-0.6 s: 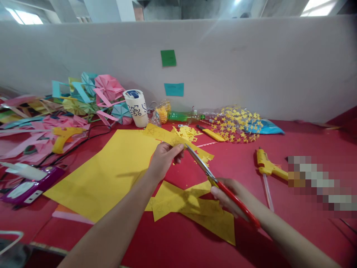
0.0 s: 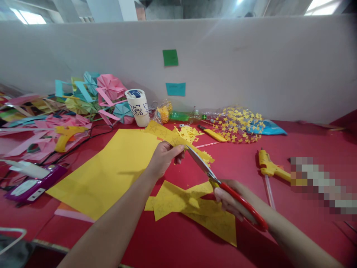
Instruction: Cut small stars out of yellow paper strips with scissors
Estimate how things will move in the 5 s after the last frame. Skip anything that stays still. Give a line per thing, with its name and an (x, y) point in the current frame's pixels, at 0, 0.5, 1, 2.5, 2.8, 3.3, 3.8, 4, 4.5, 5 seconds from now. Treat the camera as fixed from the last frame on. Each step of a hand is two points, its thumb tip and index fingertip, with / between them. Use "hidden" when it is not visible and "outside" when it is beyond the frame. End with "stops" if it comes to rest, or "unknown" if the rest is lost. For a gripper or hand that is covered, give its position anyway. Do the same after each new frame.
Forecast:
yellow paper strip: (177, 141) (178, 141) (177, 140) (180, 147) (180, 147) (180, 138) (178, 134) (183, 129) (188, 131) (189, 133)
left hand: (185, 146)/(184, 157) (185, 146)/(184, 157) (184, 147)/(182, 156) (188, 148)/(192, 160) (187, 148)/(191, 158) (185, 144)/(185, 152) (187, 145)/(188, 151) (183, 143)/(182, 150) stops

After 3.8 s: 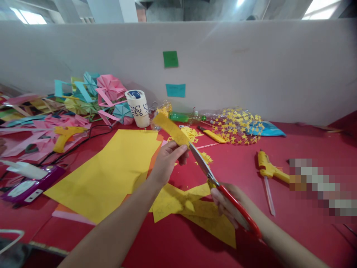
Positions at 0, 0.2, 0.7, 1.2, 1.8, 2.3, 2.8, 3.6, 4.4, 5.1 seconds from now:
yellow paper strip: (177, 135) (182, 130) (187, 132) (189, 134) (187, 135) (182, 133) (181, 132) (195, 130) (210, 142) (208, 154)
left hand: (186, 146)/(187, 152) (183, 144)/(182, 151) (183, 146)/(181, 152) (182, 146)/(180, 153) (182, 146)/(178, 154) (185, 147)/(185, 155) (185, 147)/(185, 155) (182, 145)/(182, 151) (183, 145)/(184, 151) (180, 146)/(180, 152)

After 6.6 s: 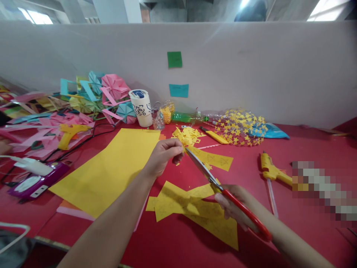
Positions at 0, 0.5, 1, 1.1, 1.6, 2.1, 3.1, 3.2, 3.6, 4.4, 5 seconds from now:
red-handled scissors: (218, 186) (217, 185) (217, 186) (217, 186) (216, 187) (216, 187) (236, 167) (230, 172) (232, 167) (225, 151) (237, 153)
yellow paper strip: (209, 158) (211, 143) (200, 139) (201, 138) (198, 140) (198, 141) (208, 162) (211, 180) (214, 173) (194, 152) (215, 161)
left hand: (183, 149)/(181, 154) (187, 149)/(186, 154) (188, 153)/(182, 160) (188, 153)/(181, 161) (190, 154)/(183, 161) (189, 156)/(184, 162) (213, 179)/(211, 186) (217, 184)/(214, 191) (213, 177)/(206, 183) (188, 153)/(183, 161) (209, 166)/(207, 167)
right hand: (208, 194)/(223, 206) (210, 192)/(222, 206) (214, 195)/(222, 209) (212, 195)/(222, 209) (207, 197)/(223, 208) (207, 197)/(225, 207) (218, 179)/(220, 181) (215, 182)/(218, 183) (218, 178)/(222, 183) (216, 151)/(215, 164) (219, 161)/(222, 180)

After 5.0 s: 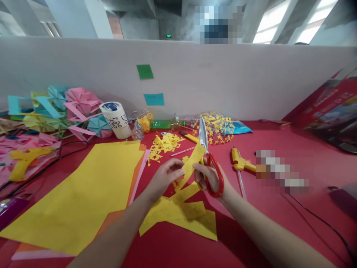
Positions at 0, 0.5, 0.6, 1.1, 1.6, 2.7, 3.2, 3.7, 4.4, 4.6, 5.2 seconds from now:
red-handled scissors: (207, 154) (198, 173) (197, 179) (196, 182) (194, 183) (195, 183) stops
yellow paper strip: (190, 165) (164, 148) (165, 148) (171, 149) (170, 149) (170, 150) (168, 154) (167, 158) (167, 158) (167, 158) (167, 154)
left hand: (185, 170)/(183, 171) (163, 154)/(165, 159) (162, 154)/(165, 160) (169, 158)/(170, 161) (168, 158)/(170, 163) (167, 158)/(169, 163) (167, 159)/(169, 168) (164, 161)/(164, 170) (164, 161)/(164, 170) (164, 161)/(164, 170) (169, 160)/(169, 170)
right hand: (193, 164)/(198, 181) (192, 186)/(204, 187) (190, 189)/(204, 191) (190, 192)/(202, 200) (189, 190)/(200, 200) (187, 192)/(202, 199) (190, 190)/(200, 203) (189, 191)/(202, 201) (189, 191)/(204, 200) (188, 192)/(204, 200) (188, 189)/(196, 204)

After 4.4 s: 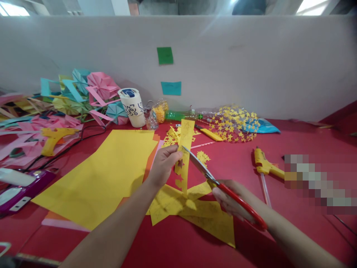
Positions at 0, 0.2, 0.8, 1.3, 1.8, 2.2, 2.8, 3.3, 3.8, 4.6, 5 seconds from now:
yellow paper strip: (185, 150) (185, 150) (186, 145) (185, 145) (187, 140) (188, 140) (192, 148) (193, 149) (192, 150) (192, 150) (194, 153)
left hand: (182, 153)/(181, 162) (181, 153)/(181, 162) (187, 152)/(186, 163) (186, 152)/(186, 162) (181, 147)/(182, 151) (182, 145)/(181, 151) (182, 151)/(178, 156) (182, 151)/(179, 156) (183, 151)/(178, 158) (183, 152)/(179, 158) (181, 151)/(175, 156)
right hand: (209, 189)/(224, 201) (208, 190)/(223, 200) (207, 187)/(213, 203) (206, 186)/(213, 203) (203, 189)/(219, 201) (204, 188)/(220, 200) (210, 195)/(225, 201) stops

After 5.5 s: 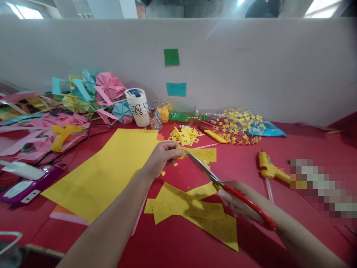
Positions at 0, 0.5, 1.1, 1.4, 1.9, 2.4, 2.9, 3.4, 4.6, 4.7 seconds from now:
red-handled scissors: (220, 184) (219, 183) (218, 183) (217, 182) (217, 182) (207, 180) (213, 169) (245, 158) (218, 179) (218, 179)
yellow paper strip: (199, 155) (198, 142) (197, 143) (196, 143) (196, 143) (183, 152) (192, 157) (192, 157) (188, 142) (188, 141)
left hand: (184, 151)/(178, 157) (187, 150)/(183, 156) (189, 150)/(187, 157) (189, 150)/(187, 156) (189, 150)/(186, 158) (181, 156)/(176, 158) (205, 196)/(195, 196) (209, 167)/(206, 169) (188, 147)/(187, 154) (188, 147)/(187, 154)
right hand: (213, 191)/(228, 204) (215, 188)/(226, 204) (214, 187)/(220, 204) (213, 187)/(220, 203) (209, 188)/(222, 203) (204, 181)/(215, 202) (204, 185)/(214, 192) (225, 164)/(229, 175) (213, 190)/(227, 201) (212, 189)/(227, 200)

